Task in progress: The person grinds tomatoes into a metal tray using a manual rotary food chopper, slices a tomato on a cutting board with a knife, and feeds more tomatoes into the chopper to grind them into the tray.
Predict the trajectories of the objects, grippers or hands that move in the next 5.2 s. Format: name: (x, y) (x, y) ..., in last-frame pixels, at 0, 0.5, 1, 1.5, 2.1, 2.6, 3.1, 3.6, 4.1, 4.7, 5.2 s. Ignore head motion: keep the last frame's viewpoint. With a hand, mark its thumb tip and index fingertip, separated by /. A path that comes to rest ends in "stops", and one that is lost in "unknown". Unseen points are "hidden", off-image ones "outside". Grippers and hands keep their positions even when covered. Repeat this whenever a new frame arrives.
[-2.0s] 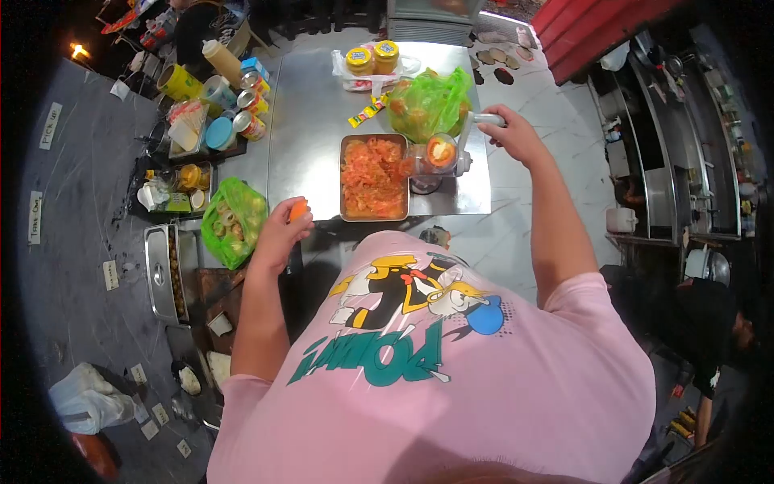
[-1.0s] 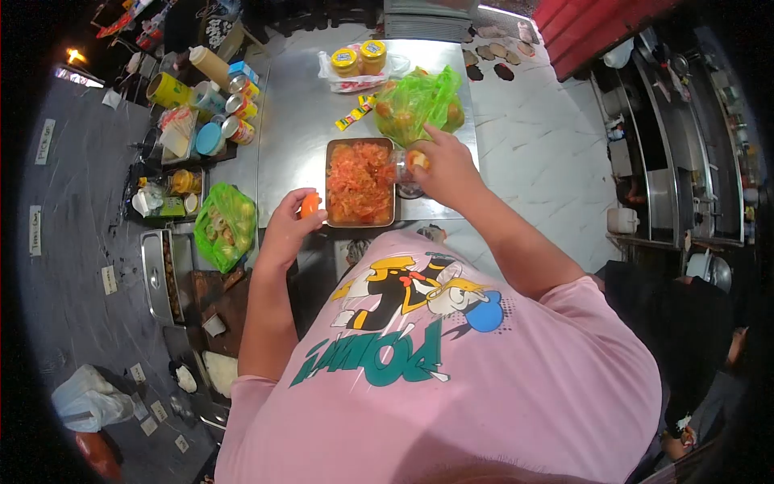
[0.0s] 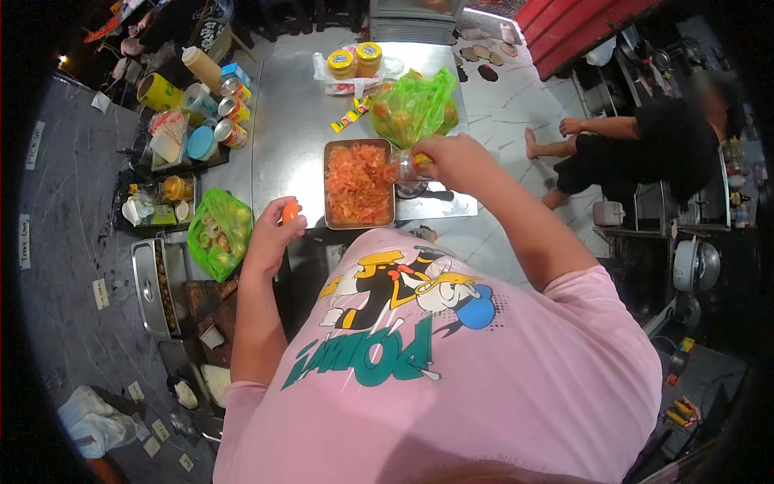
whole tomato: (290, 212) (296, 208) (356, 175) (423, 160) (427, 159) (427, 159) (427, 159) hidden hidden hidden hidden
chopper crank handle: (440, 195) (440, 195) (440, 195) (453, 186) (463, 186) (469, 186) (460, 189) (447, 191) (451, 215) (448, 206) (449, 123)
cup-shaped food pusher: (212, 338) (212, 338) (212, 338) (212, 338) (212, 338) (203, 323) (206, 293) (448, 152) stops
left hand: (302, 216)/(296, 198) (309, 211)/(303, 194) (375, 183)/(366, 154) (437, 177)/(437, 140) (286, 247)/(271, 242) (217, 318)/(197, 323) (215, 291)/(200, 277) (442, 174)/(446, 130) (437, 168)/(441, 131) (436, 175)/(436, 135) (438, 175)/(440, 133)
right hand: (435, 164)/(423, 153) (434, 158)/(424, 144) (442, 155)/(439, 142) (457, 190)/(462, 181) (459, 196)/(462, 178) (462, 192)/(464, 181) (456, 193)/(466, 184) (460, 196)/(458, 179) (471, 221)/(463, 210) (454, 208)/(455, 196) (460, 124)/(459, 117)

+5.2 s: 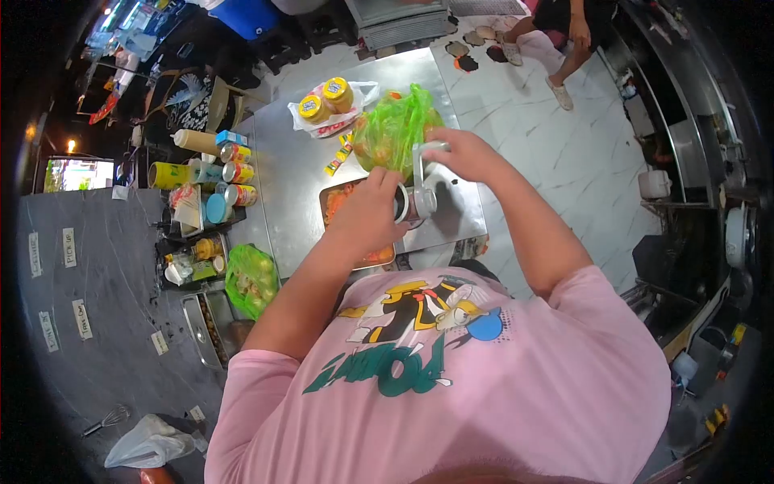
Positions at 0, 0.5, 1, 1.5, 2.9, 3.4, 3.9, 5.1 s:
chopper crank handle: (427, 148) (438, 247) (453, 200) (423, 152) (431, 202) (446, 246) (446, 173) (442, 246)
right hand: (427, 155)/(431, 142) (444, 256)/(448, 241) (446, 205)/(456, 188) (420, 159)/(425, 144) (428, 212)/(424, 193) (448, 248)/(454, 243) (438, 177)/(445, 173) (443, 259)/(446, 243)

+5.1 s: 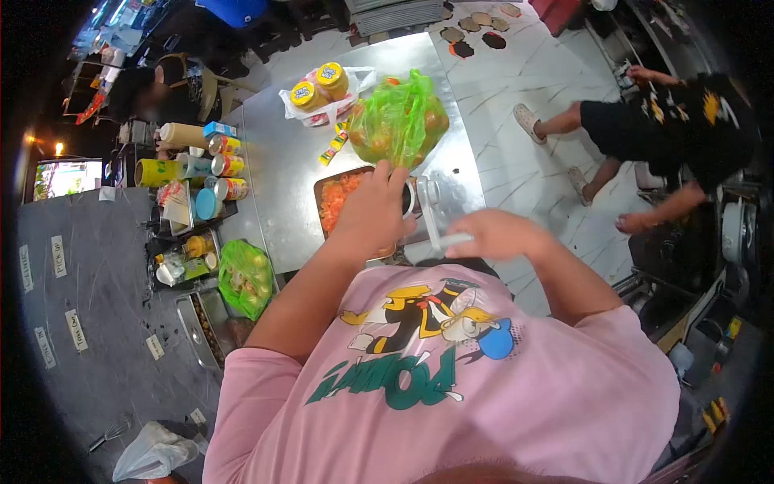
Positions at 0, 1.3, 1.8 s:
chopper crank handle: (447, 241) (450, 237) (449, 174)
right hand: (450, 255)/(451, 237) (451, 246)/(458, 239) (442, 177)/(450, 175)

